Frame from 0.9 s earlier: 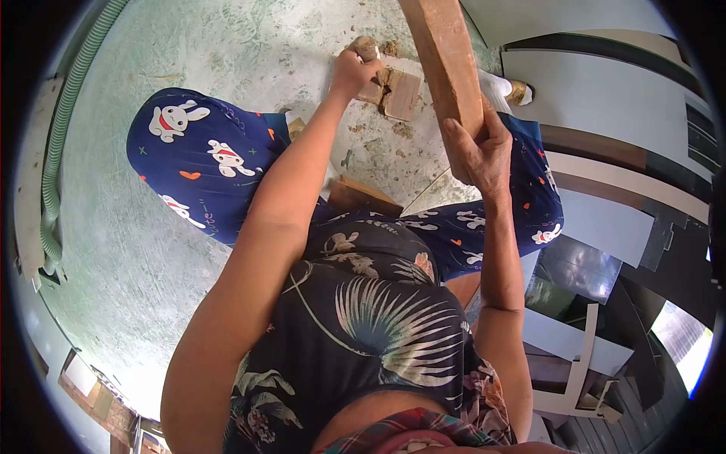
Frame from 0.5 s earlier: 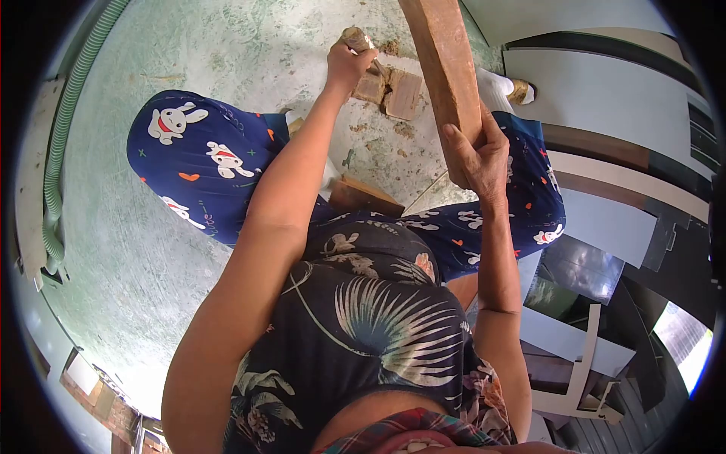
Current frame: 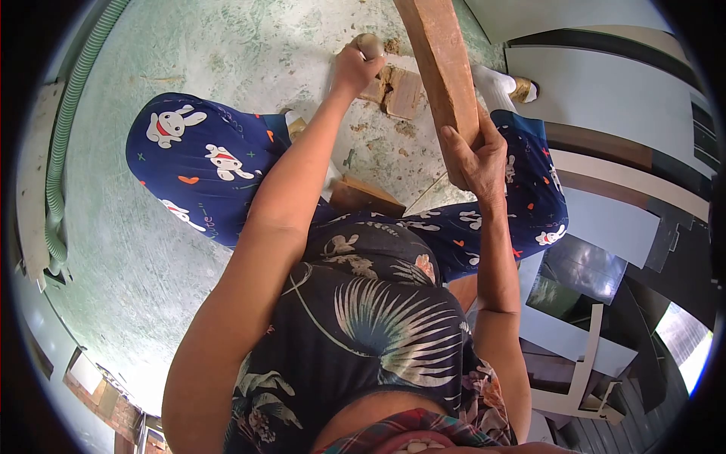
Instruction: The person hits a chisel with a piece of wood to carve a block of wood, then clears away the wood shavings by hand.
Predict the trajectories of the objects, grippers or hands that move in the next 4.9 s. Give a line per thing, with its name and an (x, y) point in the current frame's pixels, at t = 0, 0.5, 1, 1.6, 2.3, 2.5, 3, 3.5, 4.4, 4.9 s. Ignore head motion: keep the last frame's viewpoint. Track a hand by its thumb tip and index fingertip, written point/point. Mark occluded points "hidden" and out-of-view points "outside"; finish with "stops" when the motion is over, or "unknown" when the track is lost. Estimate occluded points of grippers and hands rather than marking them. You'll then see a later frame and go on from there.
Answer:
wooden-handled chisel: (371, 52) (398, 59) (398, 57) (362, 54) (380, 59) (386, 69) (386, 68) (407, 107) (386, 72) (395, 117)
long wooden striking stick: (447, 79) (467, 76) (453, 74) (408, 80) (445, 124) (438, 127) stops
left hand: (381, 59)/(376, 56) (406, 68)/(399, 49) (404, 67)/(397, 53) (382, 57)/(374, 49) (388, 71)/(381, 65) (387, 86)/(377, 81) (397, 78)/(397, 65) (400, 109)/(422, 98) (395, 84)/(399, 69) (392, 123)/(411, 112)
right hand: (446, 130)/(466, 97) (457, 126)/(484, 87) (443, 128)/(462, 96) (422, 121)/(435, 95) (448, 149)/(456, 133) (438, 148)/(445, 141) (437, 152)/(447, 148) stops

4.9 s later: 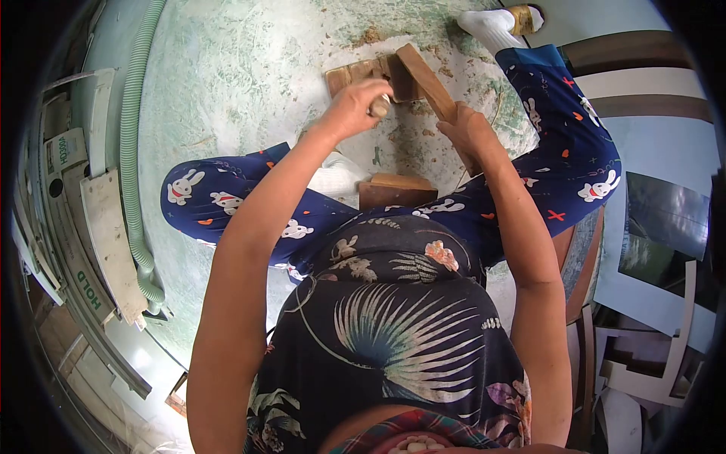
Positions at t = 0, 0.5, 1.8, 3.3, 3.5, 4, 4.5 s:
wooden-handled chisel: (379, 104) (350, 74) (342, 68) (344, 62) (343, 57) (345, 58) (325, 59)
long wooden striking stick: (438, 98) (438, 96) (438, 98) (435, 98) (429, 88) (366, 53) (359, 45)
left hand: (380, 111)/(390, 93) (363, 81)/(363, 63) (360, 71)/(350, 66) (362, 62)/(343, 57) (359, 56)/(343, 53) (358, 56)/(346, 50) (337, 54)/(333, 56)
right hand: (441, 127)/(457, 118) (442, 126)/(458, 116) (442, 125)/(458, 111) (442, 127)/(458, 111) (442, 120)/(455, 95) (392, 93)/(399, 53) (386, 93)/(395, 49)

